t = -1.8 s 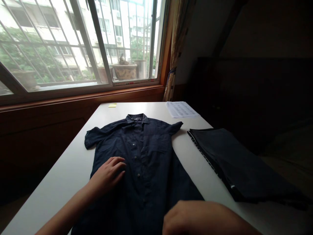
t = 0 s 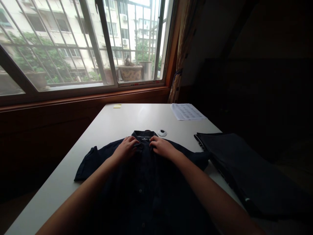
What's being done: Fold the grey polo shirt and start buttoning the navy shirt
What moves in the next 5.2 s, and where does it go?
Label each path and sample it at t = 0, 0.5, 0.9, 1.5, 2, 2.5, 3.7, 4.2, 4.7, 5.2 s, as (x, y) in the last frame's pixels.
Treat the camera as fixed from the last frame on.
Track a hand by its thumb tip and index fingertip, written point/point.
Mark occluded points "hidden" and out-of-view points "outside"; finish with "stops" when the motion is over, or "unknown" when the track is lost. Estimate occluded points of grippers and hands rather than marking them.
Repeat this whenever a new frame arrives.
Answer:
navy short-sleeved button shirt: (141, 183) (142, 178) (142, 174) stops
left hand: (136, 148)/(140, 145) (141, 144)/(143, 143) stops
right hand: (154, 148)/(149, 147) (150, 145)/(146, 143) (148, 146)/(146, 145) (148, 145)/(146, 146) (148, 143)/(146, 143) (146, 145)/(144, 145) (147, 146)/(144, 145) (146, 144)/(144, 144) stops

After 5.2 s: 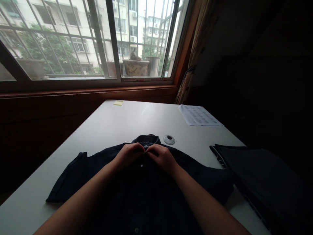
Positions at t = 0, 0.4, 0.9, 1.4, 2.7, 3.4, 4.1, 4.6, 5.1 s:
left hand: (144, 154)/(144, 152) (144, 154)/(144, 152) (143, 160)/(146, 157) (142, 154)/(143, 152) stops

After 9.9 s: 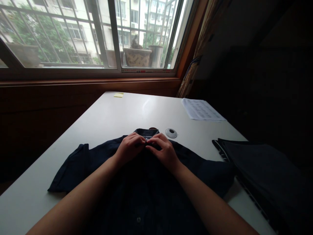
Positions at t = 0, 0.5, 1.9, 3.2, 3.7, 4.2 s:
left hand: (146, 144)/(144, 146) (144, 144)/(146, 145) (145, 146)/(144, 145) (143, 155)/(142, 153) (144, 152)/(144, 151) (144, 152)/(144, 153)
right hand: (148, 146)/(148, 143) (147, 147)/(151, 141) (149, 147)/(147, 145) (148, 154)/(147, 154) (148, 154)/(146, 155) (148, 154)/(148, 152)

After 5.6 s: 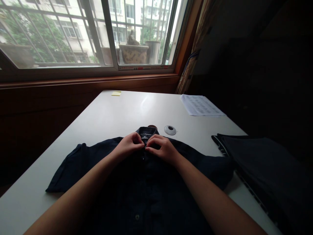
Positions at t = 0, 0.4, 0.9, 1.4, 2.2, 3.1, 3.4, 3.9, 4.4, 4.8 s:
left hand: (144, 146)/(141, 143) (145, 145)/(140, 143) (145, 145)/(141, 143) (138, 138)/(139, 141) (140, 142)/(143, 138) (138, 137)/(137, 139) (135, 135)/(139, 134) (137, 140)/(141, 140) (139, 141)/(142, 142) (139, 141)/(142, 142)
right hand: (147, 149)/(148, 148) (147, 148)/(149, 147) (148, 148)/(149, 145) (152, 140)/(148, 138) (152, 140)/(152, 140) (158, 135)/(156, 135) (158, 134)/(156, 134) (164, 131)/(161, 131) (158, 137)/(154, 134) (156, 137)/(153, 134)

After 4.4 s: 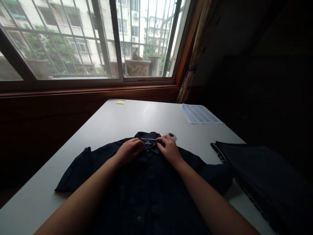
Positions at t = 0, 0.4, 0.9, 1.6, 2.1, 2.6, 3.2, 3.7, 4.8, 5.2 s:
left hand: (142, 146)/(144, 147) (142, 146)/(144, 148) (141, 146)/(144, 147) (140, 147)/(144, 147) (139, 147)/(143, 145) (137, 144)/(142, 143) (140, 167)/(145, 164) (142, 164)/(145, 161) (142, 163)/(144, 164) (141, 163)/(143, 163)
right hand: (159, 143)/(156, 140) (158, 143)/(155, 140) (158, 144)/(156, 139) (159, 144)/(156, 139) (156, 151)/(151, 151) (154, 162)/(145, 161) (154, 160)/(148, 162) (154, 161)/(148, 162) (154, 165)/(147, 164) (155, 166)/(149, 166)

